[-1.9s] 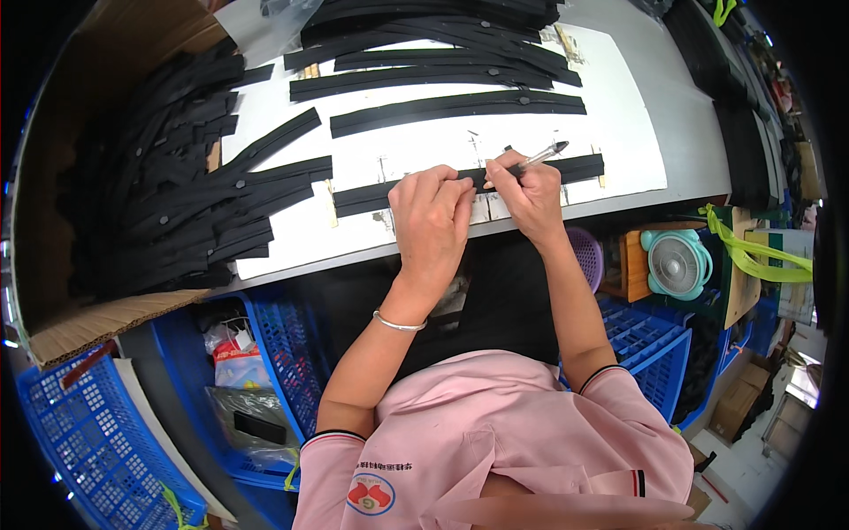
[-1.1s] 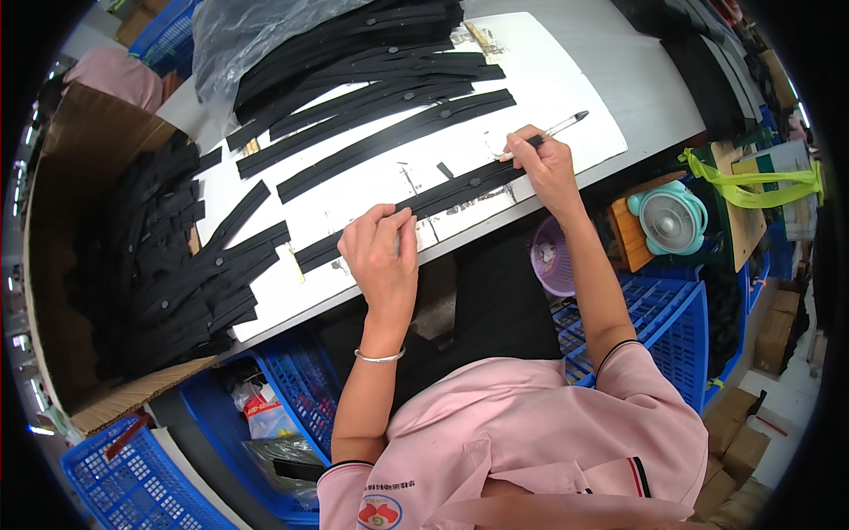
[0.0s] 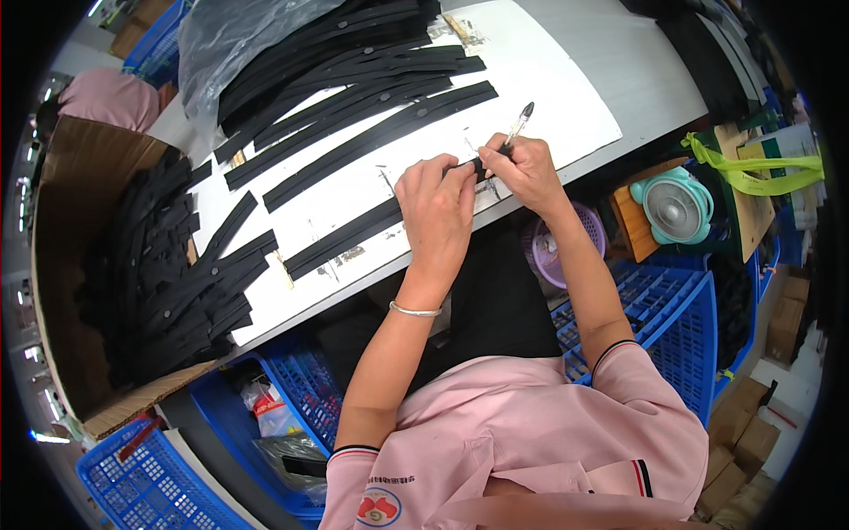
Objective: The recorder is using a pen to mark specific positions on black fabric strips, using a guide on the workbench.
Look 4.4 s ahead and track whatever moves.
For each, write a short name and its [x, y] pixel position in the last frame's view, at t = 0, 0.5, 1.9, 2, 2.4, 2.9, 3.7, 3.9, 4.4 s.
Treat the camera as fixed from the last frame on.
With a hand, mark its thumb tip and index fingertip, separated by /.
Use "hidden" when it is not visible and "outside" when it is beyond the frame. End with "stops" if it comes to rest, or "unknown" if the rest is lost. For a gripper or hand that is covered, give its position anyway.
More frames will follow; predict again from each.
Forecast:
pen with black grip: [512, 132] [550, 134] [502, 185] [488, 228] [537, 210] [547, 199] [363, 199] [364, 194] [357, 202]
black zipper strip: [401, 209] [403, 208] [379, 140] stops
black zipper strip: [203, 307] [203, 307] [293, 265] [309, 259] [363, 220] [351, 232] [339, 243] [341, 243] [349, 233]
left hand: [469, 180]/[468, 170] [458, 214]/[446, 187] [390, 228]/[373, 199] [413, 225]/[391, 191] [399, 254]/[357, 216] [363, 271]/[314, 246] [370, 267]/[320, 243] stops
right hand: [479, 152]/[487, 164] [511, 142]/[506, 158] [468, 159]/[460, 140] [451, 197]/[442, 175] [511, 176]/[508, 151] [507, 162]/[500, 144] [331, 224]/[342, 223] [332, 222]/[342, 223] [339, 237]/[346, 238]

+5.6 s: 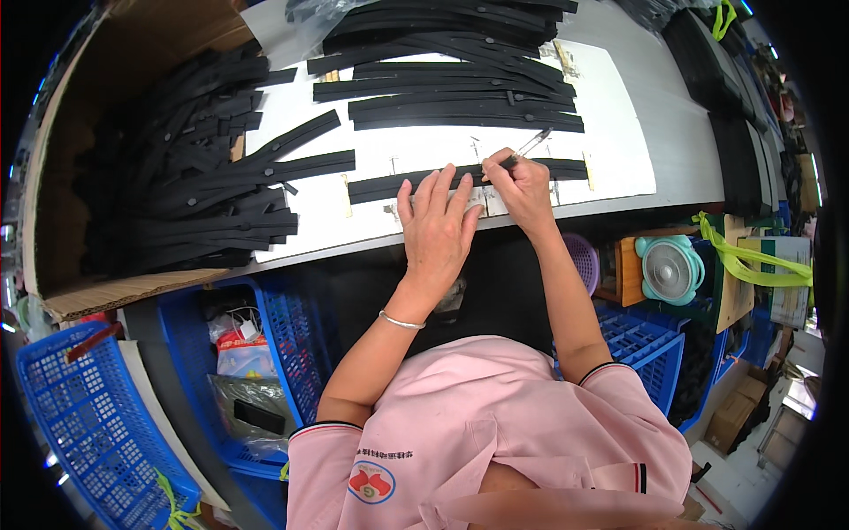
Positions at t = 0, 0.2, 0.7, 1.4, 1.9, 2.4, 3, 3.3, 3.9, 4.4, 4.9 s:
pen with black grip: [520, 152] [512, 155] [595, 151] [562, 154] [564, 154] [611, 169] [605, 162] [602, 160] [489, 231] [552, 243] [577, 228]
black zipper strip: [472, 175] [473, 173] [476, 177] [472, 178] [468, 179] [467, 151] [467, 117] stops
black zipper strip: [259, 174] [259, 174] [259, 174] [259, 174] [259, 174] [259, 174] [259, 174] [246, 179] [377, 161] [457, 164] [475, 173]
left hand: [475, 210]/[467, 180] [475, 209]/[468, 180] [469, 212]/[462, 183] [531, 179]/[531, 170] [529, 181]/[529, 173] [526, 175]/[519, 144] [340, 177]/[337, 152] [331, 159]/[324, 155] [465, 177]/[466, 161] [461, 207]/[453, 171] [451, 224]/[431, 180]
right hand: [486, 162]/[487, 167] [485, 166]/[487, 174] [561, 150]/[557, 157] [544, 154]/[543, 158] [543, 166]/[542, 172] [574, 161]/[569, 165] [572, 154]/[566, 156] [570, 153]/[565, 156] [488, 194]/[487, 171] [542, 215]/[557, 185] [562, 221]/[578, 182]

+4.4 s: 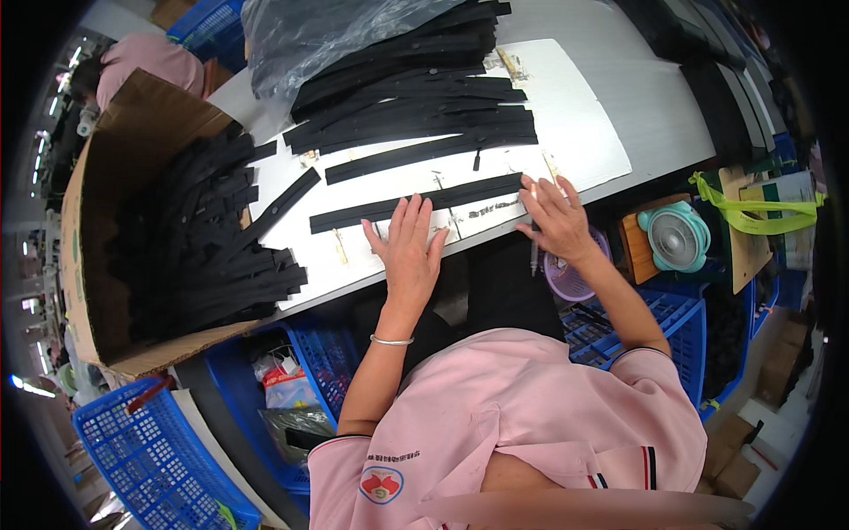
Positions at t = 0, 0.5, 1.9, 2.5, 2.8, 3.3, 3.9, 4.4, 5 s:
pen with black grip: [535, 245] [560, 225] [427, 195] [424, 202] [422, 203] [444, 197] [481, 176] [477, 182] [479, 185]
black zipper strip: [418, 204] [439, 206] [442, 210] [436, 212] [433, 212] [436, 210] [438, 210] [437, 211] [444, 208]
left hand: [441, 233]/[427, 203] [437, 248]/[410, 215] [411, 269]/[377, 238] unknown
right hand: [522, 220]/[527, 191] [545, 221]/[550, 180] [393, 213]/[395, 211] [395, 215]/[397, 212] [391, 227]/[399, 228] [409, 220]/[410, 222] [451, 184]/[458, 191] [450, 189]/[454, 190] [453, 202]/[458, 205]

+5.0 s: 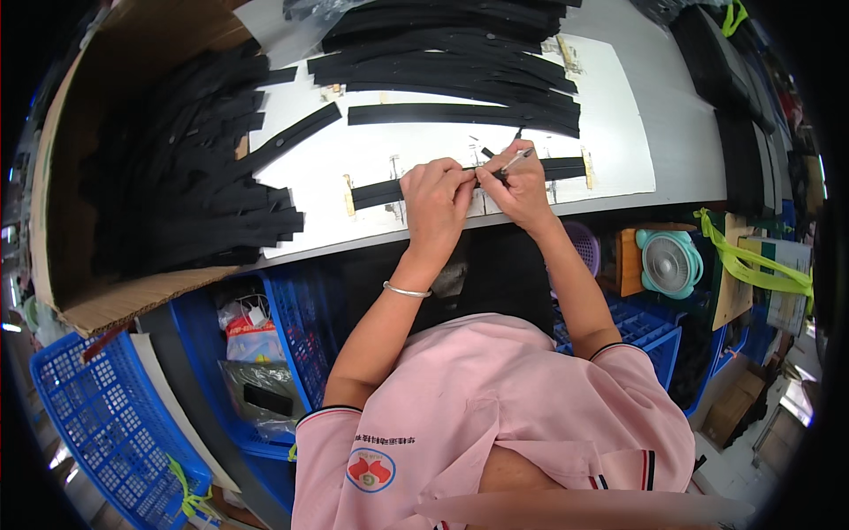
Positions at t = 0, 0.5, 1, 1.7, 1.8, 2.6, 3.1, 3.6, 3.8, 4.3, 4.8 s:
pen with black grip: [511, 163] [588, 151] [572, 151] [581, 155] [592, 159] [542, 131] [536, 237] [580, 223] [580, 218] [587, 210] [558, 203]
black zipper strip: [474, 178] [475, 177] [468, 179] [466, 181] [479, 176] [456, 119] [465, 121] stops
black zipper strip: [252, 160] [252, 160] [252, 160] [252, 160] [252, 160] [339, 182] [417, 179] [447, 178] [445, 180] [470, 176] [462, 180]
left hand: [471, 184]/[469, 177] [468, 185]/[468, 178] [531, 175]/[534, 166] [524, 170]/[522, 158] [470, 155]/[470, 138] [416, 159]/[410, 155] [487, 201]/[505, 178] [428, 216]/[406, 182] [415, 223]/[390, 190] [370, 209]/[335, 183] [410, 225]/[392, 193]
right hand: [480, 173]/[484, 178] [560, 146]/[553, 152] [547, 149]/[545, 154] [553, 157]/[549, 164] [559, 152]/[552, 156] [516, 122]/[536, 105] [525, 206]/[533, 189] [571, 191]/[578, 178] [574, 188]/[578, 174] [579, 188]/[582, 173] [525, 174]/[522, 155]

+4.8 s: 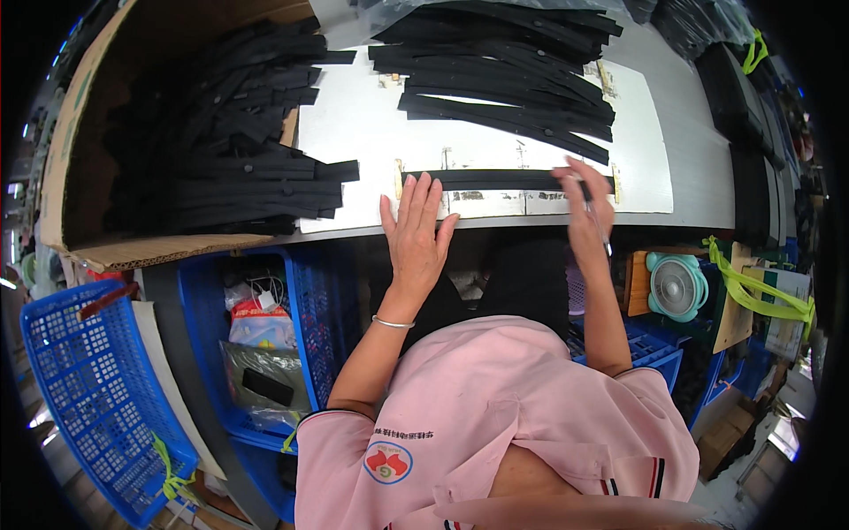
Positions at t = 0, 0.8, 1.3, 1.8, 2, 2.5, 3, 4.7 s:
pen with black grip: [593, 212] [487, 169] [486, 175] [564, 168] [562, 170] [557, 175] [571, 179] [633, 194]
left hand: [451, 218]/[438, 184] [457, 217]/[441, 184] [456, 216]/[442, 185] [452, 218]/[436, 185] [459, 219]/[440, 182] [506, 222]/[503, 189] [501, 222]/[499, 189] [571, 194]/[569, 163]
right hand: [566, 182]/[565, 164] [458, 169]/[458, 170] [457, 181]/[460, 185] [537, 161]/[535, 174] [534, 162]/[533, 172] [530, 169]/[528, 176] [542, 177]/[536, 187] [610, 180]/[599, 186]

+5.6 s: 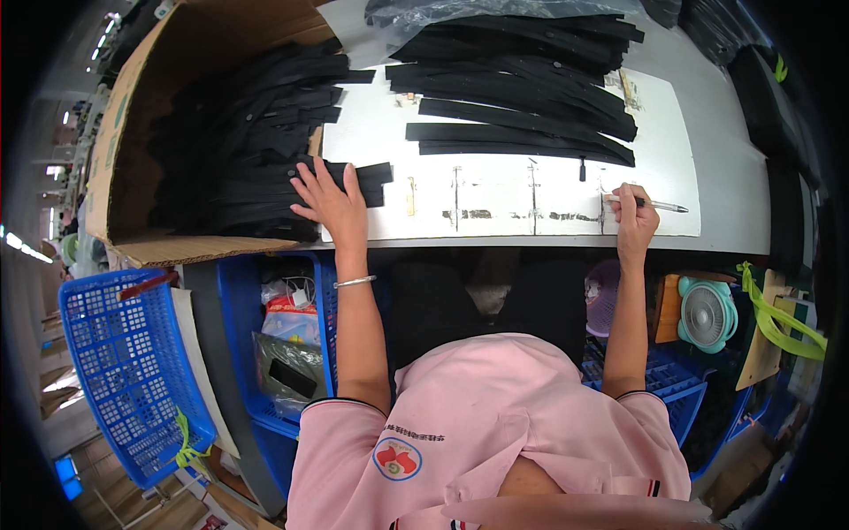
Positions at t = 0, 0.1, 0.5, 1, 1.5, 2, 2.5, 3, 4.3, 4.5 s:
pen with black grip: [646, 203] [647, 203] [645, 202] [618, 219] [610, 265] [629, 255] [567, 220] [498, 189] [583, 192] [580, 192]
black zipper strip: [299, 179] [299, 179] [315, 171] [427, 181] [513, 185] [527, 199] [517, 200] [533, 200] stops
left hand: [350, 168]/[315, 159] [357, 165]/[322, 155] [376, 183]/[374, 171] [508, 184]/[506, 178] [506, 212]/[508, 188] [468, 239]/[453, 199] [471, 240]/[455, 201] [474, 238]/[452, 199] [473, 241]/[447, 199] [511, 254]/[490, 201]
right hand: [624, 186]/[614, 191] [623, 187]/[614, 191] [621, 186]/[613, 187] [593, 195]/[599, 179] [600, 231]/[615, 204] [621, 227]/[632, 205] [528, 198]/[522, 188] [472, 189]/[473, 186] [555, 183]/[552, 191] [551, 183]/[549, 191]

